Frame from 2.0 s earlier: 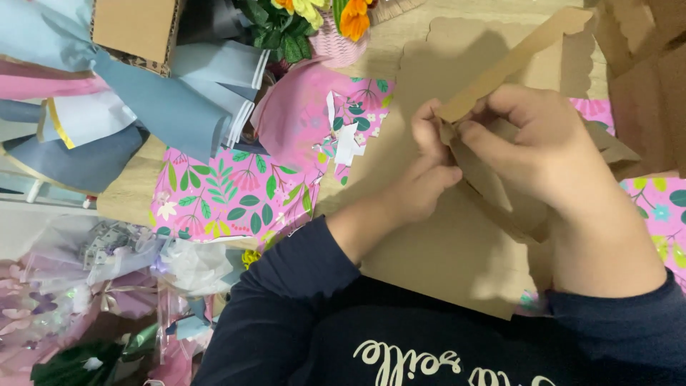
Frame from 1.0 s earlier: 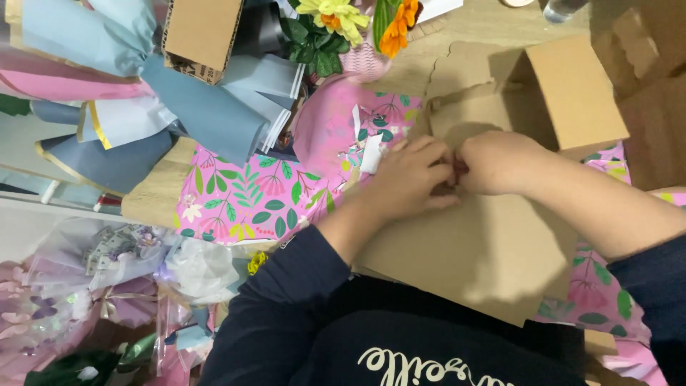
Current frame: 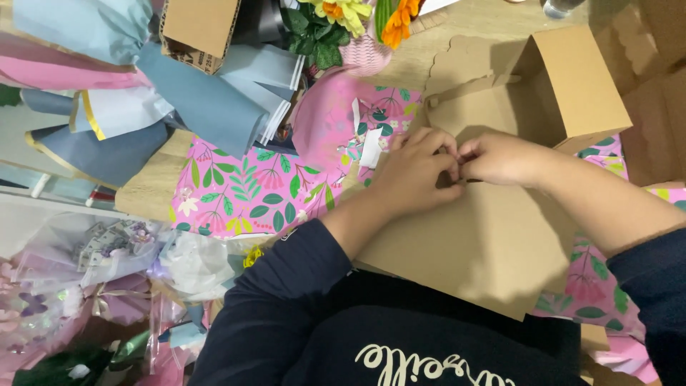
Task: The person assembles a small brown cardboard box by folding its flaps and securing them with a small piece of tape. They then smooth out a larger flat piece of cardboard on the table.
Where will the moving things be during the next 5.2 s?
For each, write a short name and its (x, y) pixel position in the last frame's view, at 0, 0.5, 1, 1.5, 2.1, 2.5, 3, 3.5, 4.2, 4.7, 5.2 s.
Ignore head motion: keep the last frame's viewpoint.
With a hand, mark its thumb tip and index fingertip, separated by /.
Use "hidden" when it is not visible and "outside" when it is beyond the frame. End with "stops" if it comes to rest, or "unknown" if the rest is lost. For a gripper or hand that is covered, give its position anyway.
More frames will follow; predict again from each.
small brown cardboard box: (527, 105) (531, 105) (530, 104) (531, 104) (529, 108) (534, 107) (542, 117) (527, 144) (485, 129) (476, 134) (477, 136)
left hand: (457, 190)/(448, 180) (456, 186)/(453, 175) (459, 184)/(455, 176) (460, 182)/(455, 180) (459, 182)/(451, 179) (458, 180)/(453, 174) (414, 125)/(412, 84) (453, 155)/(444, 134) (447, 141)/(441, 122) (439, 143)/(427, 95) (435, 143)/(432, 92)
right hand: (458, 171)/(453, 177) (484, 169)/(475, 162) (470, 177)/(472, 167) (474, 178)/(475, 180) (474, 177)/(475, 180) (464, 189)/(468, 175) (525, 181)/(522, 184) (580, 153)/(597, 136) (543, 132)/(547, 146) (530, 132)/(537, 140) (532, 136)/(549, 104)

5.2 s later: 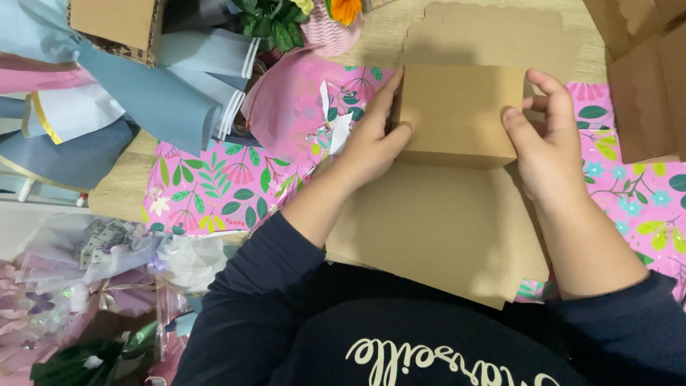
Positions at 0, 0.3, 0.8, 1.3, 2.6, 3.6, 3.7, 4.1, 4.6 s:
small brown cardboard box: (461, 114) (460, 115) (461, 113) (445, 119) outside stops
flat scalloped cardboard sheet: (457, 177) (457, 177) (457, 177) (457, 177) (457, 177) (464, 145) (467, 144) stops
left hand: (405, 127)/(400, 70) (407, 122)/(400, 73) (408, 119)/(402, 75) (392, 120)/(397, 68) outside (425, 149)/(432, 104) (422, 158)/(427, 101) (432, 197)/(450, 121) (427, 230)/(476, 169)
right hand: (510, 113)/(529, 76) (511, 114)/(510, 82) (512, 119)/(511, 79) (453, 200)/(530, 89) outside (485, 174)/(504, 96) (484, 178)/(501, 98) (485, 158)/(508, 91) (488, 156)/(503, 97)

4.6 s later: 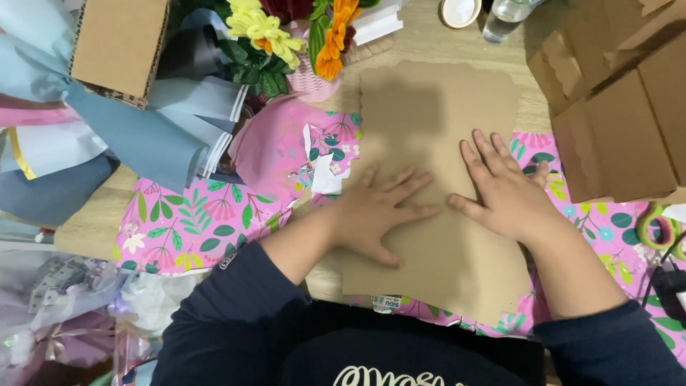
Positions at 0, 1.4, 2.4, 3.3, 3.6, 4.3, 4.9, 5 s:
flat scalloped cardboard sheet: (434, 184) (434, 179) (436, 169) (433, 163) (433, 159) (435, 157) stops
left hand: (398, 268)/(440, 210) (388, 296)/(440, 231) (411, 248)/(417, 176) (389, 290)/(421, 203) (387, 261)/(401, 242) (387, 228)/(401, 215) (383, 222)/(388, 197) (384, 219)/(373, 204)
right hand: (451, 198)/(461, 147) (464, 201)/(461, 169) (440, 283)/(429, 179) (450, 293)/(423, 198) (458, 281)/(429, 211) (472, 259)/(442, 226) (474, 240)/(489, 183) (472, 233)/(490, 182)

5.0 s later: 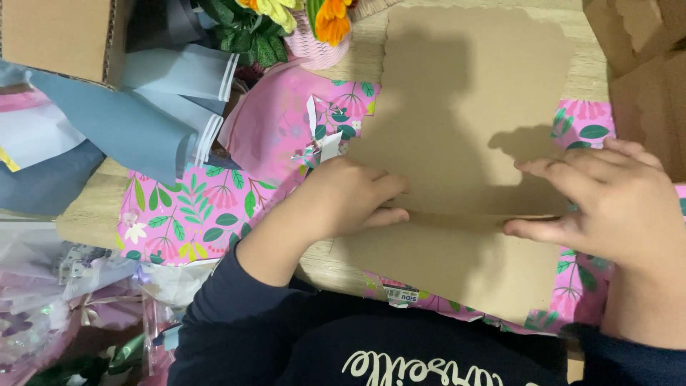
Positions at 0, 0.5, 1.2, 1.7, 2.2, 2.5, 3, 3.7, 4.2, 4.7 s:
flat scalloped cardboard sheet: (466, 131) (465, 129) (467, 129) (467, 128) (465, 130) (467, 134) (465, 138) (465, 148) stops
left hand: (403, 211)/(390, 193) (401, 188)/(389, 181) (415, 221)/(411, 146) (433, 213)/(413, 144) (441, 209)/(439, 153) (439, 208)/(438, 152) (407, 204)/(404, 151) (428, 257)/(431, 196) (435, 265)/(434, 200) (396, 257)/(386, 197)
right hand: (505, 227)/(531, 167) (511, 201)/(533, 185) (501, 187)/(510, 151) (434, 227)/(442, 161) (435, 211)/(443, 157) (437, 210)/(442, 156) (481, 214)/(486, 161) (445, 267)/(453, 208) (416, 297)/(433, 221) (480, 288)/(502, 223)

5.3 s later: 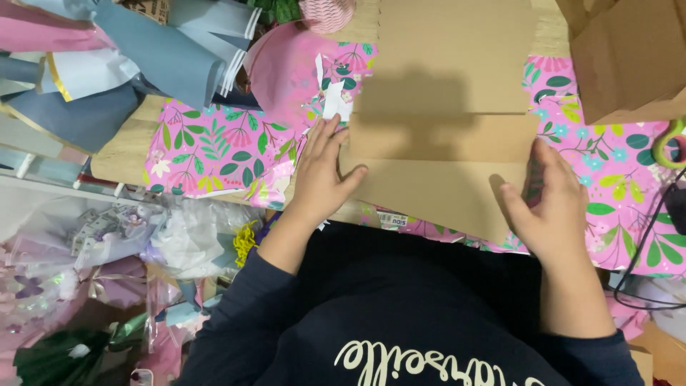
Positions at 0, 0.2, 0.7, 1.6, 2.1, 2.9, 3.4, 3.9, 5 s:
flat scalloped cardboard sheet: (448, 84) (448, 85) (445, 108) (455, 121) (457, 113) (444, 109) stops
left hand: (363, 168)/(350, 131) (350, 164)/(341, 165) (320, 176)/(305, 179) (321, 247)/(338, 150) (365, 178)/(345, 143) (366, 173)/(377, 163) (409, 187)/(387, 156) (406, 190)/(403, 148) (415, 232)/(390, 150)
right hand: (500, 183)/(526, 150) (516, 185)/(551, 180) (472, 238)/(493, 178) (526, 194)/(534, 222) (525, 185)/(562, 159) (497, 171)/(512, 146) (434, 196)/(453, 145) (411, 205)/(409, 159) (435, 228)/(466, 157)

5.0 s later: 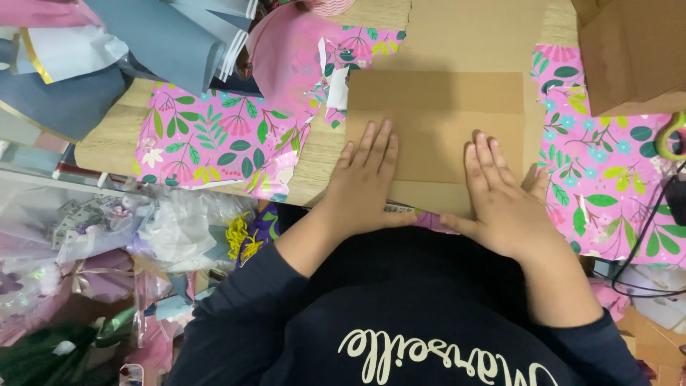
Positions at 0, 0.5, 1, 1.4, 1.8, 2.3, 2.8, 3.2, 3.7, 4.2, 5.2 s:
flat scalloped cardboard sheet: (448, 94) (451, 93) (454, 97) (455, 97) (452, 95) (448, 92) (447, 133) (444, 150) (454, 171) (452, 177) (446, 171)
left hand: (420, 223)/(394, 139) (436, 263)/(445, 159) (435, 267)/(442, 167) (416, 256)/(402, 160) (395, 248)/(374, 160) (364, 189)/(345, 154) (345, 192)/(343, 210) (351, 196)/(333, 208) (364, 221)/(343, 205) (372, 216)/(383, 200) (371, 205)/(381, 185)
right hand: (440, 218)/(471, 146) (424, 246)/(453, 152) (423, 231)/(445, 168) (450, 237)/(487, 168) (466, 239)/(522, 167) (515, 194)/(536, 161) (531, 194)/(572, 172) (518, 227)/(506, 199) (532, 205)/(491, 197) (502, 201)/(492, 195) (502, 206)/(494, 202)

